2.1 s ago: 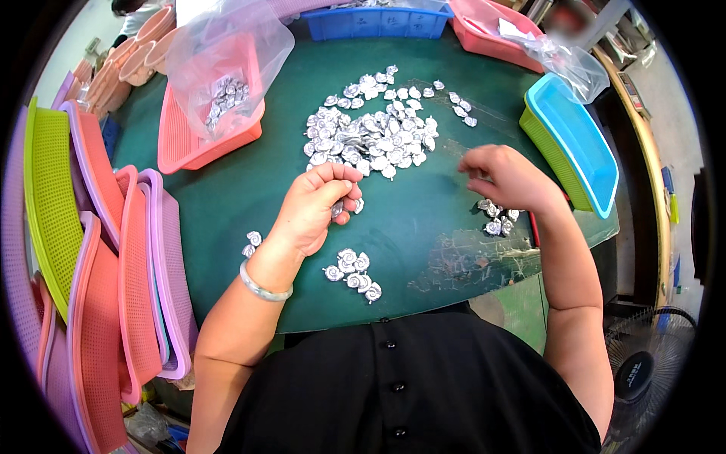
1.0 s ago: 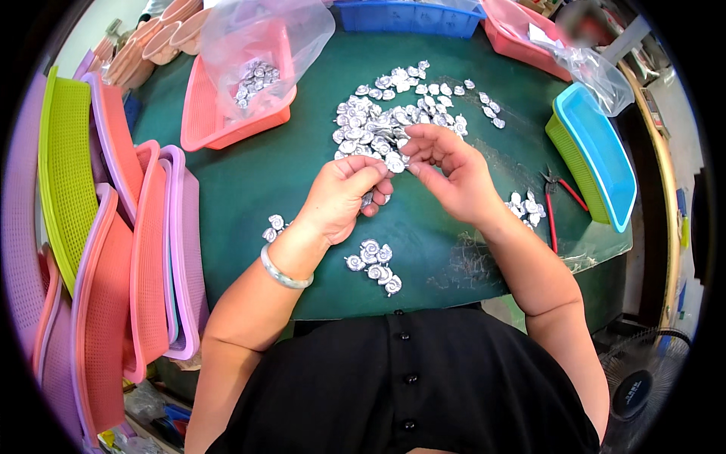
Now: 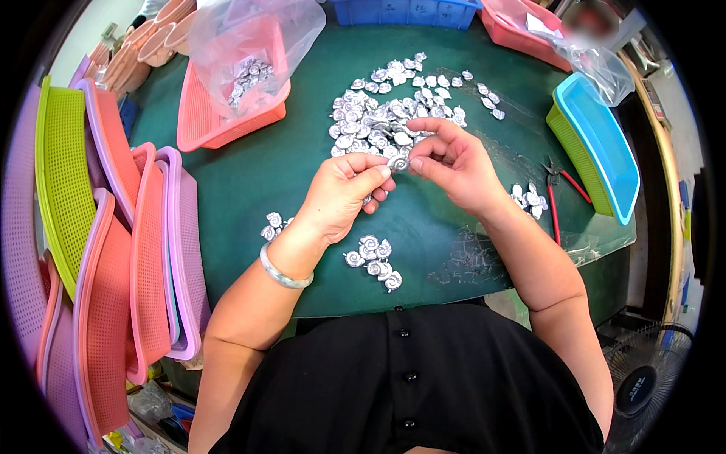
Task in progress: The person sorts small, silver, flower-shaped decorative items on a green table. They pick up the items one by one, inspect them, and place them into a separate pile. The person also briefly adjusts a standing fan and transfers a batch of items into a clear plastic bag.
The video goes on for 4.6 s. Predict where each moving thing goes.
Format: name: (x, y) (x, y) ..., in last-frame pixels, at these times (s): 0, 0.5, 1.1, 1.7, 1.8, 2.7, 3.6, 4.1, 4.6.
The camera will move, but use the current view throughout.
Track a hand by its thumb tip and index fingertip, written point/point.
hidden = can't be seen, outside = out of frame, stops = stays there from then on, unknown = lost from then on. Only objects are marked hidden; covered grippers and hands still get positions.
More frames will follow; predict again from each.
silver rose charm: (398, 163) (399, 163) (393, 161) (360, 180) (359, 181) hidden hidden hidden hidden
silver rose charm: hidden hidden hidden (403, 152) (403, 152) (399, 163) (487, 197) hidden hidden
handful of silver rose charms: (368, 200) (367, 199) (367, 197) (362, 192) (363, 192) hidden hidden (386, 250) (375, 251)
left hand: (385, 166)/(391, 168) (385, 165)/(392, 172) (382, 167)/(385, 161) (364, 158)/(369, 155) (364, 158)/(369, 156) (388, 168)/(391, 173) (405, 229)/(417, 226) (402, 265)/(413, 254) (405, 242)/(412, 234)
right hand: (415, 163)/(408, 129) (418, 162)/(417, 121) (418, 160)/(418, 115) (411, 162)/(402, 130) (411, 161)/(402, 130) (411, 159)/(405, 130) (502, 196)/(488, 184) (432, 180)/(427, 156) (427, 165)/(417, 149)

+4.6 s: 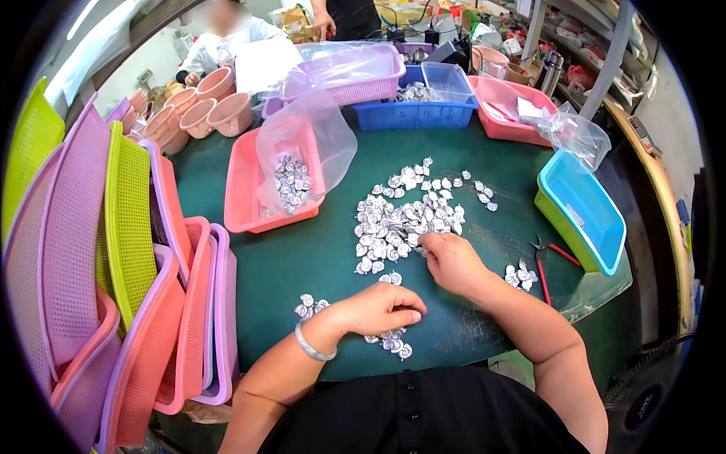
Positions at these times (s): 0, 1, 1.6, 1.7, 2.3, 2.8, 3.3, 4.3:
silver rose charm: (421, 250) (404, 262) (405, 265) (405, 265) (395, 262) (378, 277) (377, 278) hidden
left hand: (414, 319)/(420, 313) (393, 258)/(398, 256) (391, 258)/(401, 256) (393, 260)/(400, 253) (385, 253)/(395, 248) (389, 257)/(396, 255) stops
right hand: (432, 257)/(424, 244) (418, 260)/(407, 243) (419, 264)/(408, 236) (419, 263)/(408, 235) (430, 248)/(418, 224) (424, 242)/(414, 220) (417, 245)/(406, 226) (416, 251)/(409, 231)

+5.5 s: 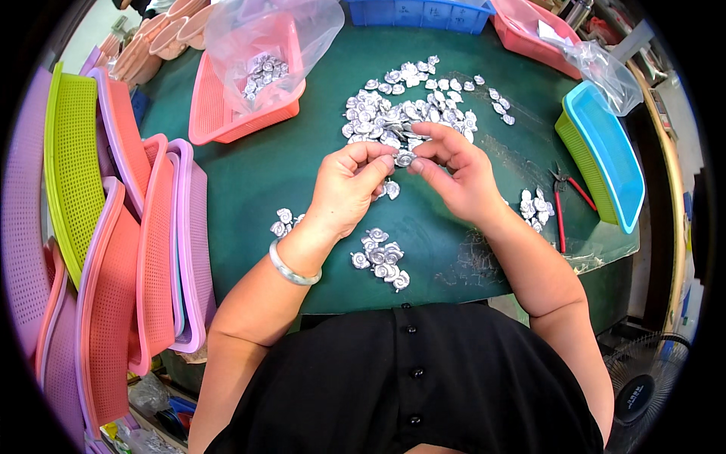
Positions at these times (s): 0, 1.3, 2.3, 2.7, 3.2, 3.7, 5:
right hand: (418, 167)/(414, 131) (418, 163)/(404, 140) (416, 163)/(403, 143) (416, 168)/(401, 148) (415, 170)/(397, 149) (416, 174)/(400, 141) (417, 170)/(410, 129)

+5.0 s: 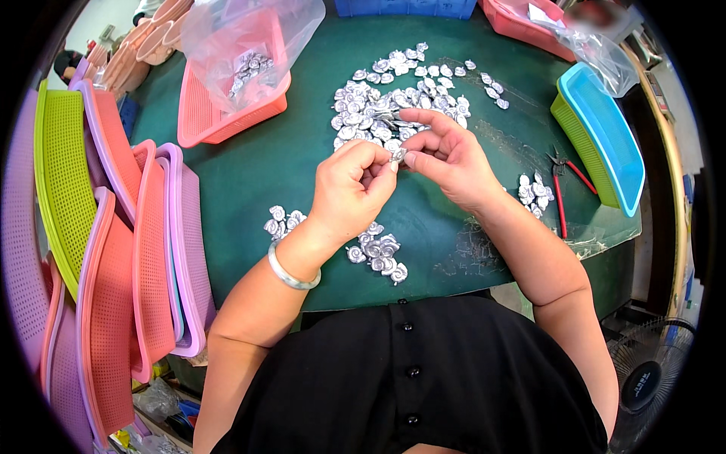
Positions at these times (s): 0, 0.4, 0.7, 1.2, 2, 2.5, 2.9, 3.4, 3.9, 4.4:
right hand: (409, 159)/(400, 118) (409, 159)/(400, 118) (410, 160)/(399, 120) (410, 161)/(400, 119) (413, 154)/(399, 122) (410, 158)/(396, 131) (412, 162)/(396, 136) (413, 159)/(395, 131) (410, 162)/(398, 127) (410, 160)/(403, 122)

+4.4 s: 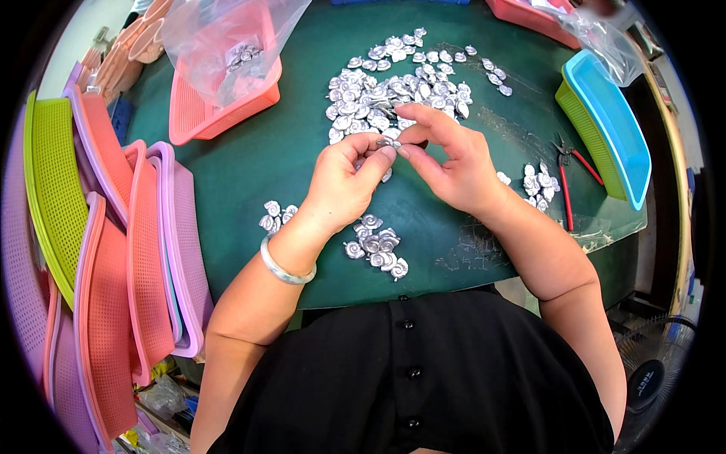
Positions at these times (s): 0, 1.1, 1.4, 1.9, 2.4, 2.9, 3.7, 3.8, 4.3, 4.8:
silver rose charm: (390, 143) (397, 152) stops
left hand: (390, 151)/(396, 151) (393, 150)/(397, 170) (393, 150)/(399, 173) (393, 150)/(399, 176) (394, 151)/(400, 177) (395, 151)/(400, 177) (396, 159)/(391, 176) (396, 160)/(391, 175) (399, 167)/(385, 177) (393, 163)/(384, 177)
right hand: (409, 150)/(401, 110) (407, 151)/(395, 113) (408, 150)/(394, 114) (408, 152)/(396, 118) (411, 151)/(395, 118) (411, 145)/(395, 118) (412, 152)/(394, 121) stops

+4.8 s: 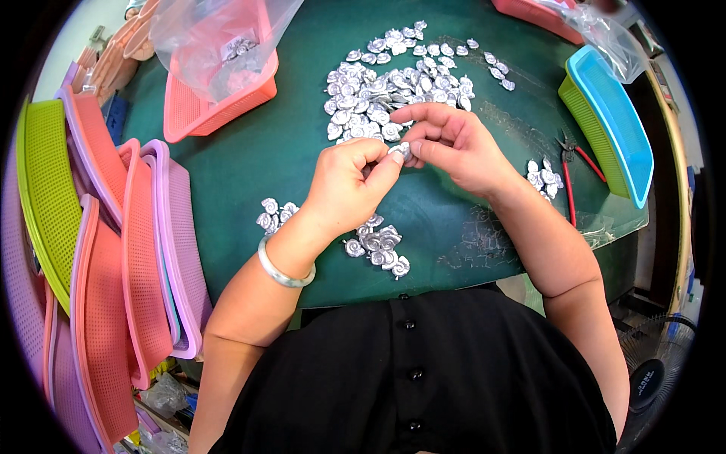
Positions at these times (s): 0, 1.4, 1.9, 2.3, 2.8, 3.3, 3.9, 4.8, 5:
silver rose charm: (402, 151) (396, 131) (371, 155) (333, 199) hidden hidden hidden hidden hidden
silver rose charm: hidden (382, 191) (382, 191) (382, 191) (386, 171) (398, 175) (396, 173) (361, 202) (363, 210)
left hand: (394, 158)/(385, 173) (381, 130)/(386, 146) (353, 160)/(362, 172) (322, 185)/(330, 198) (356, 222)/(347, 224) (355, 206)/(344, 202) (381, 164)/(385, 162) (351, 194)/(354, 195) (351, 197)/(349, 191)
right hand: (415, 146)/(394, 119) (415, 162)/(402, 108) (394, 191)/(374, 128) (409, 168)/(399, 139) (394, 170)/(380, 139) (412, 178)/(393, 123) (420, 164)/(394, 130) (392, 170)/(371, 146) (388, 168)/(364, 147)

